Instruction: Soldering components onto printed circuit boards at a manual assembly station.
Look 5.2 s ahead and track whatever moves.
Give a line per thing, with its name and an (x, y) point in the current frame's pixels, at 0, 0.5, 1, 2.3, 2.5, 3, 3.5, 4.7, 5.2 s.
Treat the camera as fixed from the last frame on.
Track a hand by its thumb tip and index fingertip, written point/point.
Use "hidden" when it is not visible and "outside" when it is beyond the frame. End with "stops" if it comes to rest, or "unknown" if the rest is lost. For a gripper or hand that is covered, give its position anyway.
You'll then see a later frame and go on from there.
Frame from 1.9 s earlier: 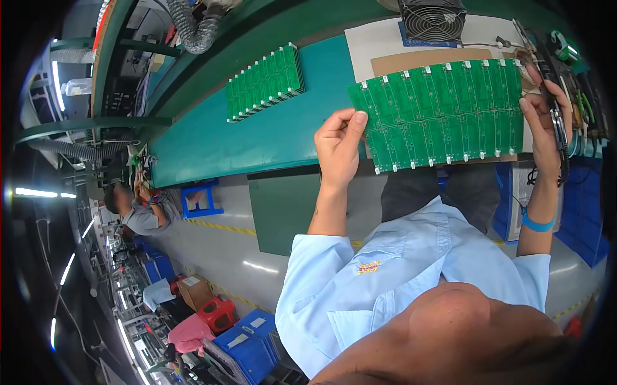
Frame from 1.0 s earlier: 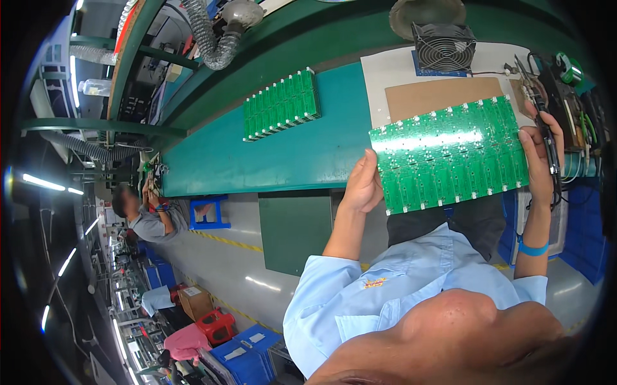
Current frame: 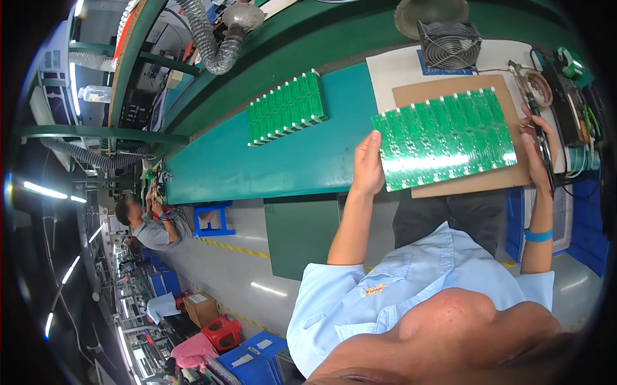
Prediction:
green circuit board panel: (444, 139) (437, 129) (433, 140) (445, 136) (448, 139) (414, 150) (273, 101) (301, 37) (304, 36)
left hand: (375, 135)/(392, 133) (359, 130)/(374, 126) (352, 134)/(366, 127) (364, 134)/(380, 130) (367, 132)/(384, 131) (332, 164)/(344, 160) (236, 158)/(248, 166) (252, 63)/(248, 54) (274, 41)/(263, 31)
right hand: (525, 136)/(530, 116) (520, 131)/(522, 115) (519, 138)/(520, 122) (524, 136)/(525, 122) (526, 135)/(527, 121) (526, 134)/(527, 120) (526, 138)/(527, 124) (543, 134)/(540, 118) (542, 136)/(539, 119)

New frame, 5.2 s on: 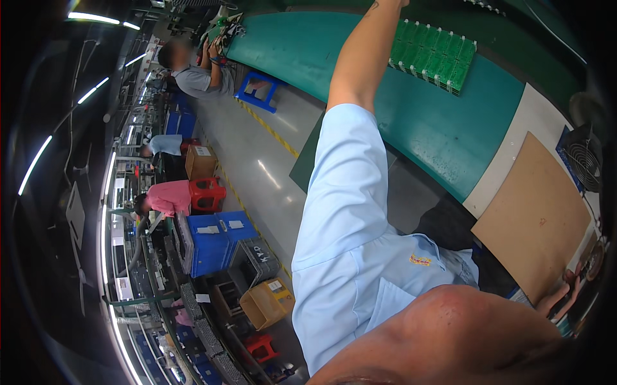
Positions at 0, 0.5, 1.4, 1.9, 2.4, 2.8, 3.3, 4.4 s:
green circuit board panel: (485, 5) (487, 15) (510, 21) stops
black soldering iron: (571, 287) (572, 285) (576, 272) (575, 278) (573, 283) (573, 280) (569, 287) (570, 285)
left hand: outside outside (273, 367)/(295, 377) (294, 369)/(311, 368) (305, 372)/(323, 370) (372, 370)/(361, 350) (470, 171)/(479, 147) (465, 356)/(480, 356)
right hand: (568, 288)/(577, 274) (567, 287)/(576, 274) (574, 273)/(582, 259) (574, 275)/(582, 261) (572, 279)/(581, 264) (574, 276)/(582, 261) (567, 278)/(577, 268) (566, 277)/(578, 266)

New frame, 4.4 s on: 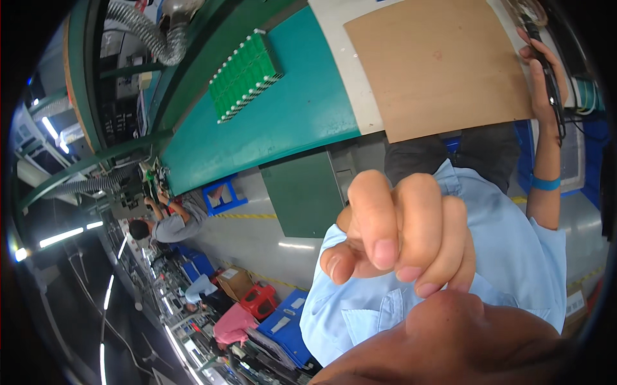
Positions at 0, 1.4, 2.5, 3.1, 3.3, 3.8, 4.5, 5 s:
black soldering iron: (542, 58) (555, 40) (546, 33) stops
left hand: (367, 275)/(372, 265) (426, 165)/(423, 143) (468, 177)/(466, 148) unknown
right hand: (531, 60)/(527, 36) (555, 39)/(551, 23) (552, 58)/(534, 52) (593, 137)/(584, 124) (598, 137)/(590, 123) unknown

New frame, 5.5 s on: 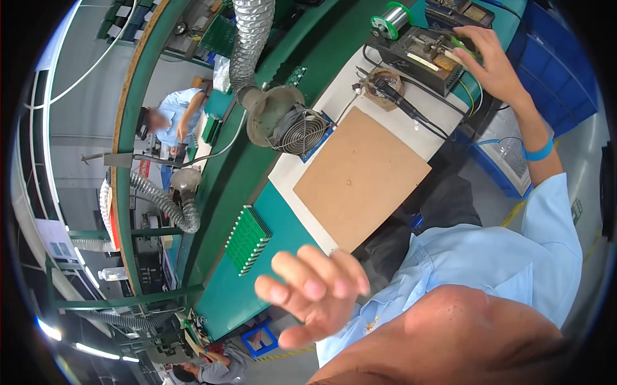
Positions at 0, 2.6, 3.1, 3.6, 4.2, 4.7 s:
green-handled cutters: (464, 45) hidden hidden hidden (463, 29) (453, 30)
left hand: (283, 340)/(266, 293) (385, 228)/(383, 224) (390, 228)/(388, 223) (386, 234)/(387, 226) unknown

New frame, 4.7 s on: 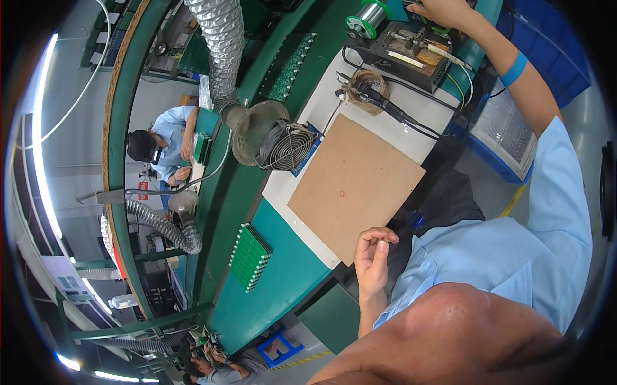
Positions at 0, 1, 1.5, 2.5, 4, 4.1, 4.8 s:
green-handled cutters: (432, 21) (412, 26) stops
right hand: (416, 6)/(435, 10) (436, 44)/(441, 39) (438, 46)/(440, 41) (440, 46)/(439, 39) (436, 43)/(439, 38) stops

